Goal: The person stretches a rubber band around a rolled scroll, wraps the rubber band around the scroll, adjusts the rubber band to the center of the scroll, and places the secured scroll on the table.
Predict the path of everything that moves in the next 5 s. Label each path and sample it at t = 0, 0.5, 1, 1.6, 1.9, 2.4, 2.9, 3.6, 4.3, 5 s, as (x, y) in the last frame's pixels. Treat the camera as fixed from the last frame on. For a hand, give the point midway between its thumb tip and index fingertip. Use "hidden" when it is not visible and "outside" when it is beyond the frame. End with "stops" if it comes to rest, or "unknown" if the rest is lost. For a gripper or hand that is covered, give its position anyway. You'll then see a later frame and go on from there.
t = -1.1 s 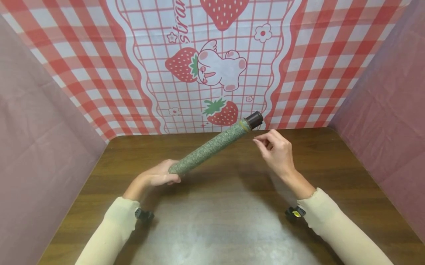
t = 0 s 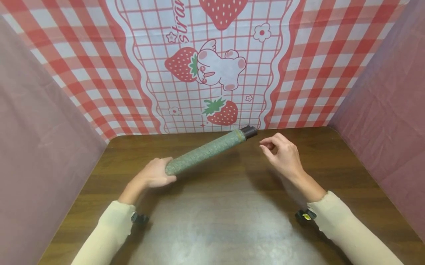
green patterned rolled scroll: (203, 153) (207, 159) (213, 163) (222, 163) (223, 163) (220, 164) (218, 165) (220, 164) (221, 166) (221, 168)
yellow rubber band: (240, 135) (246, 147) (255, 155) (265, 159) (267, 159) (265, 160) (265, 162) (266, 160) (266, 163) (266, 166)
left hand: (179, 167) (180, 167) (186, 168) (192, 168) (195, 166) (192, 167) stops
right hand: (265, 145) (263, 149) (262, 152) (268, 158) (270, 159) (266, 159) (262, 162) (262, 161) (260, 162) (261, 165)

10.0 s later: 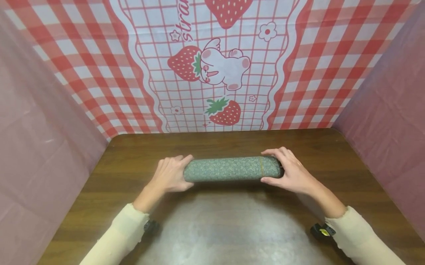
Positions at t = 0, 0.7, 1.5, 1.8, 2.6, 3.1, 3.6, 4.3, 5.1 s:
right hand: (265, 167) (264, 168) (261, 169) (264, 168) (261, 169) (260, 172) (259, 172) (257, 171) (258, 168)

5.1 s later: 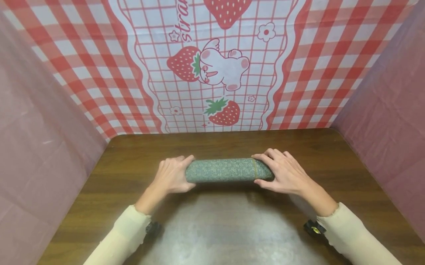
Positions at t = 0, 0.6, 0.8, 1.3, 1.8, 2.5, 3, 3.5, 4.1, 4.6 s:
yellow rubber band: (256, 169) (254, 167) (253, 168) (252, 168) (252, 167) (251, 168) (249, 168) stops
right hand: (257, 168) (255, 167) (256, 167) (251, 168) (254, 167) (251, 168) (250, 166) (247, 168) stops

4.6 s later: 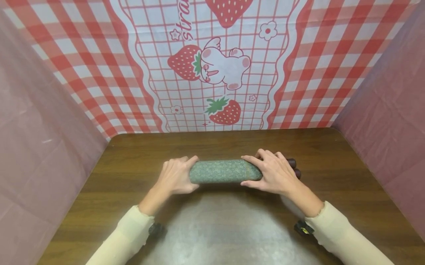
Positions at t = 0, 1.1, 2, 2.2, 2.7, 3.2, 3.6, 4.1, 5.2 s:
yellow rubber band: (248, 170) (246, 170) (244, 169) (244, 171) (244, 174) (244, 174) (244, 174) (241, 174) (238, 174)

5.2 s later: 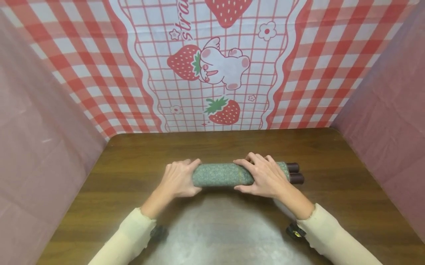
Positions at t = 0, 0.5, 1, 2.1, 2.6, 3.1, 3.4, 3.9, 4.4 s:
yellow rubber band: (238, 174) (238, 174) (235, 177) (234, 173) (232, 172) (230, 171) (228, 171) (226, 172) (222, 171)
right hand: (239, 174) (241, 173) (233, 176) (237, 174) (235, 172) (232, 171) (231, 171) (245, 172) (252, 170)

